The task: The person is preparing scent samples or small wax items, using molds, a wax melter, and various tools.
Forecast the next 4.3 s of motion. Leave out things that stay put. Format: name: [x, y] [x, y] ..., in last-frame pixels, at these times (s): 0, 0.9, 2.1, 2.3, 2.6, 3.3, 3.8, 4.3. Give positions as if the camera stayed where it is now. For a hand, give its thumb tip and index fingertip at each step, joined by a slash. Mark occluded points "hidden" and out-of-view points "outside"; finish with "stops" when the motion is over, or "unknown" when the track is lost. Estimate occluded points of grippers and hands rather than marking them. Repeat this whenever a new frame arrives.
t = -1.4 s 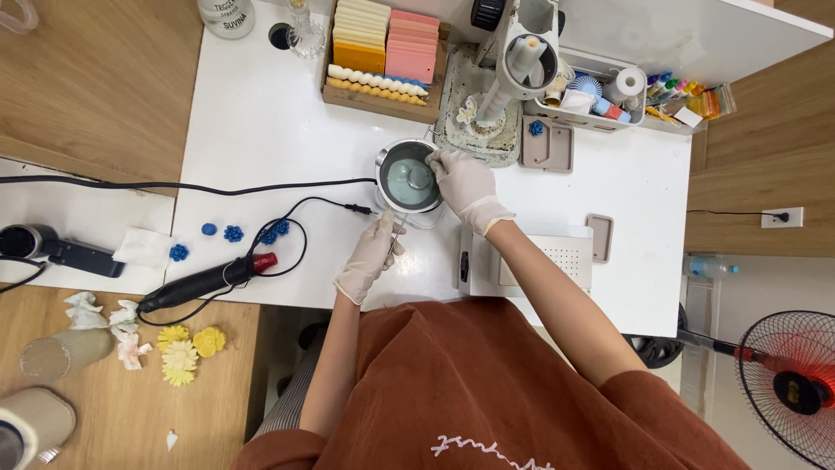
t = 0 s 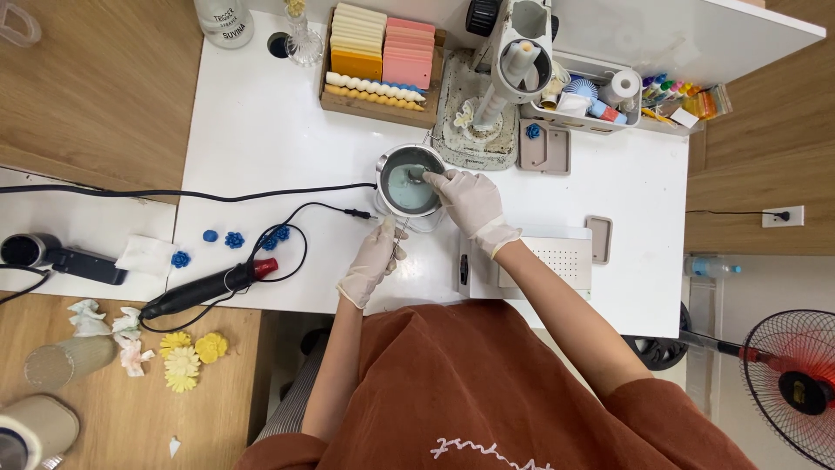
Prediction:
pale blue wax piece with dark wick: [414, 176] [414, 185] [404, 183] [405, 184] [406, 183] [409, 194] stops
left hand: [391, 217]/[404, 238] [398, 220]/[410, 243] [388, 235]/[396, 254] [387, 235]/[396, 254] [388, 236]/[397, 255] [389, 239]/[398, 259] [390, 243]/[397, 260] [394, 246]/[387, 252]
right hand: [437, 188]/[427, 176] [443, 174]/[442, 162] [437, 157]/[438, 166] [441, 160]/[441, 165] [450, 161]/[456, 167] [454, 192]/[458, 203] [454, 189]/[467, 204] [509, 213]/[507, 234]

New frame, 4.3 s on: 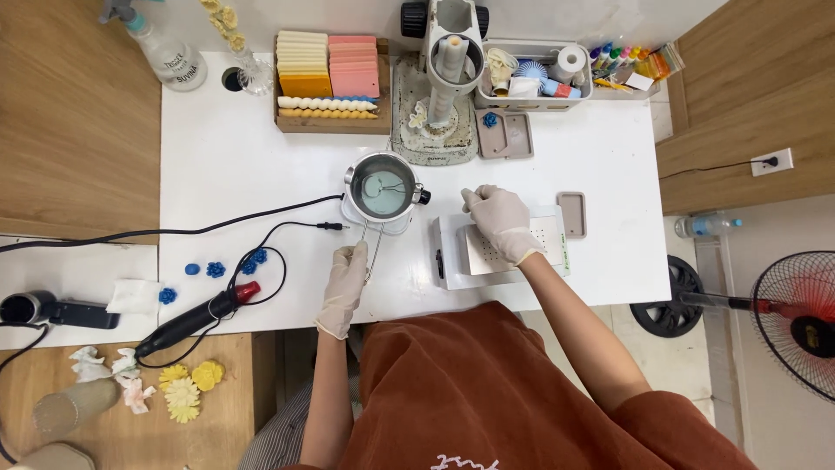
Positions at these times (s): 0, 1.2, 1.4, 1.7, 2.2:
small steel melting pot with wire handle: [382, 187] [398, 197] stops
left hand: [363, 243]/[362, 250] [421, 229]/[387, 209] [439, 245]/[401, 224] [489, 263]/[451, 247] [579, 249]/[545, 231]
right hand: [465, 192]/[469, 213] [594, 273]/[591, 283] [613, 265]/[608, 273] [638, 251]/[628, 258] [685, 271]/[678, 281]

